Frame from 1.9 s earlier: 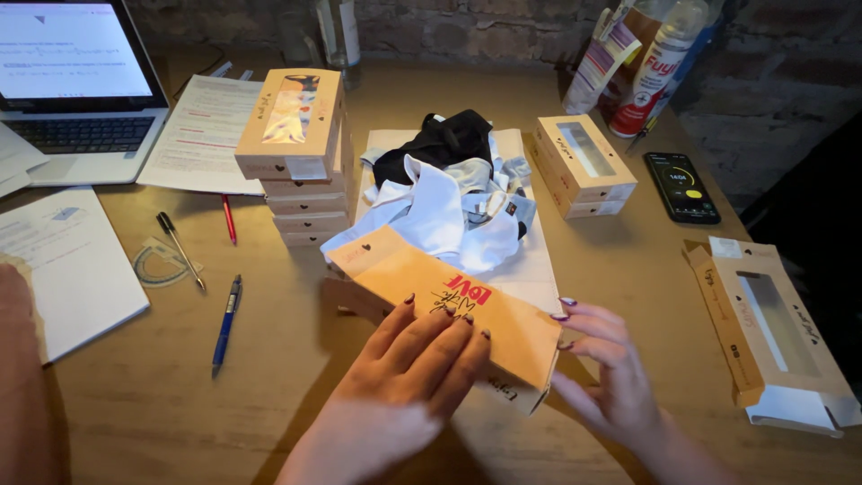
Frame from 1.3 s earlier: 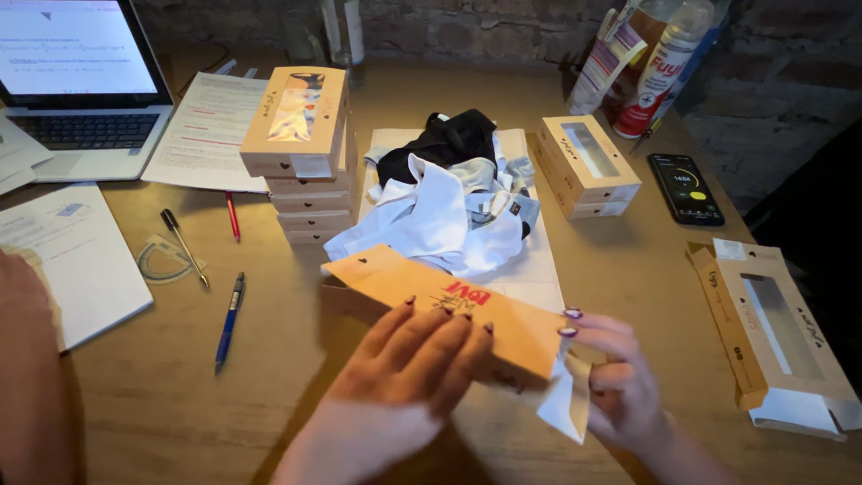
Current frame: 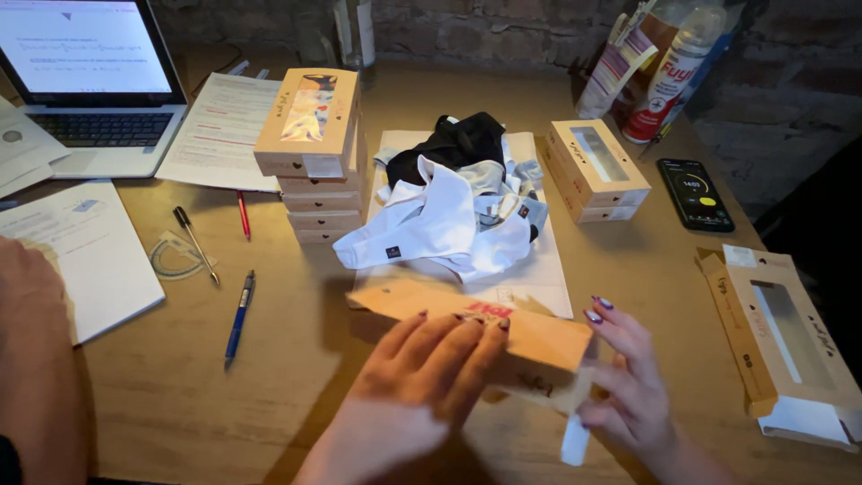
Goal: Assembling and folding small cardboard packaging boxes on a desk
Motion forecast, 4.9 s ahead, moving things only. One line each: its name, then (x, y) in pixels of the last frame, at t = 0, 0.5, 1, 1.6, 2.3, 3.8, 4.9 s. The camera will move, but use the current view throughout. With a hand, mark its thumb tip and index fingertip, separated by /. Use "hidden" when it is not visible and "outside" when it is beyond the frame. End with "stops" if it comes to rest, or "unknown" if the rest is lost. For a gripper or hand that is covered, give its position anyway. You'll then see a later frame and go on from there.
long kraft window box with LOVE print: (471, 339) (464, 320) (467, 306) (450, 306) (454, 320) (530, 336) (749, 251)
left hand: (497, 379)/(498, 330) (477, 356)/(497, 329) (498, 352)/(504, 336) (486, 351)/(514, 334) (521, 381)/(536, 348) (477, 354)/(482, 308) (433, 323)/(441, 291)
right hand: (582, 418)/(571, 370) (564, 420)/(576, 385) (600, 338)/(596, 336) (587, 349)/(578, 339) (571, 375)/(571, 367) (566, 355)/(553, 316) (774, 287)/(771, 256)

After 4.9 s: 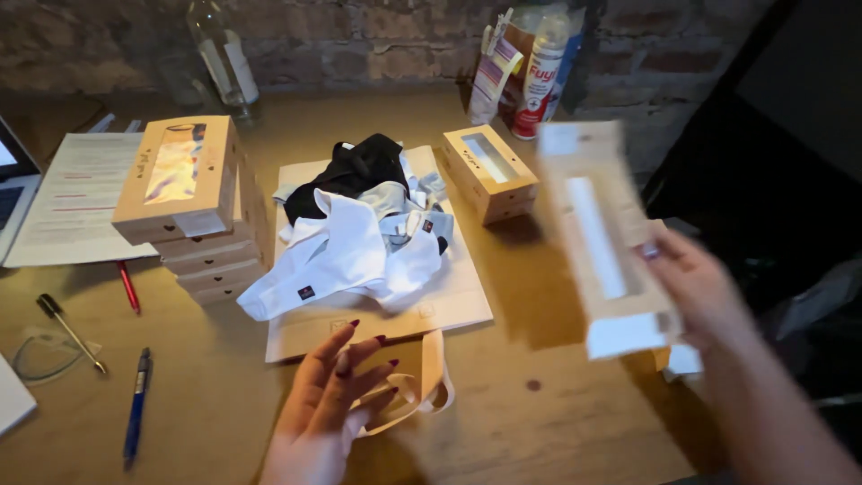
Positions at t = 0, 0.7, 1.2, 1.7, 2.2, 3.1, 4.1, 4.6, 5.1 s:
long kraft window box with LOVE print: (602, 240) (678, 276) (629, 284) stops
small kraft window box: (489, 162) (489, 162) (489, 162) (480, 165) (465, 157) (456, 319) (468, 325) (468, 317) (463, 306)
left hand: (342, 368)/(350, 329) (325, 362)/(345, 328) (331, 363)/(355, 343) (311, 357)/(329, 342) (293, 354)/(308, 342) (359, 373)/(343, 315) (346, 365)/(359, 355) (326, 365)/(299, 337) (321, 369)/(324, 364)
right hand: (643, 257)/(637, 230) (721, 271)/(719, 259) (613, 219)/(632, 176) (467, 193)/(513, 170) (473, 212)/(536, 166) (524, 311)/(503, 311) (540, 306)/(524, 305) (540, 298)/(517, 288) (535, 295)/(509, 288)

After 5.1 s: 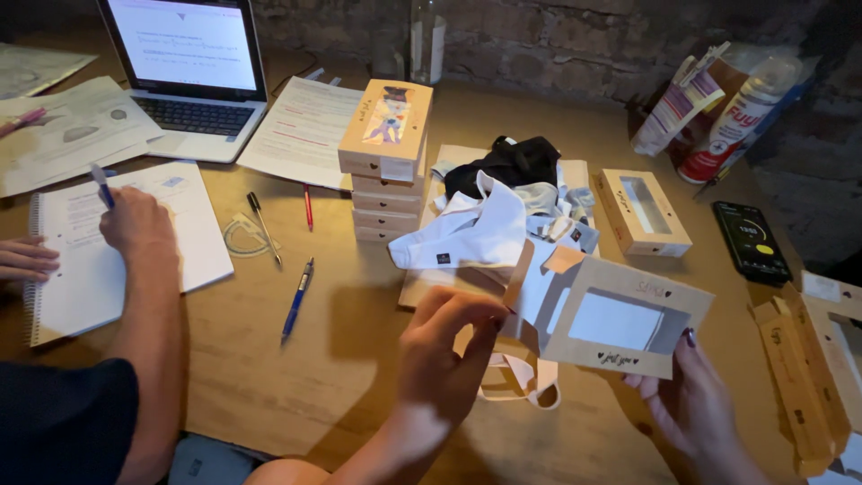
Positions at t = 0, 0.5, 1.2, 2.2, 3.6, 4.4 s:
small kraft window box: (617, 318) (617, 327) (618, 324) (608, 349) (591, 351) (625, 320)
left hand: (493, 319)/(502, 314) (507, 329)/(499, 287) (514, 331)/(489, 283) (517, 345)/(507, 315) (499, 330)/(511, 303) (512, 338)/(523, 316)
right hand: (684, 338)/(652, 322) (686, 338)/(663, 322) (685, 341)/(668, 323) (679, 355)/(670, 338) (657, 352)/(637, 341) (690, 343)/(667, 320)

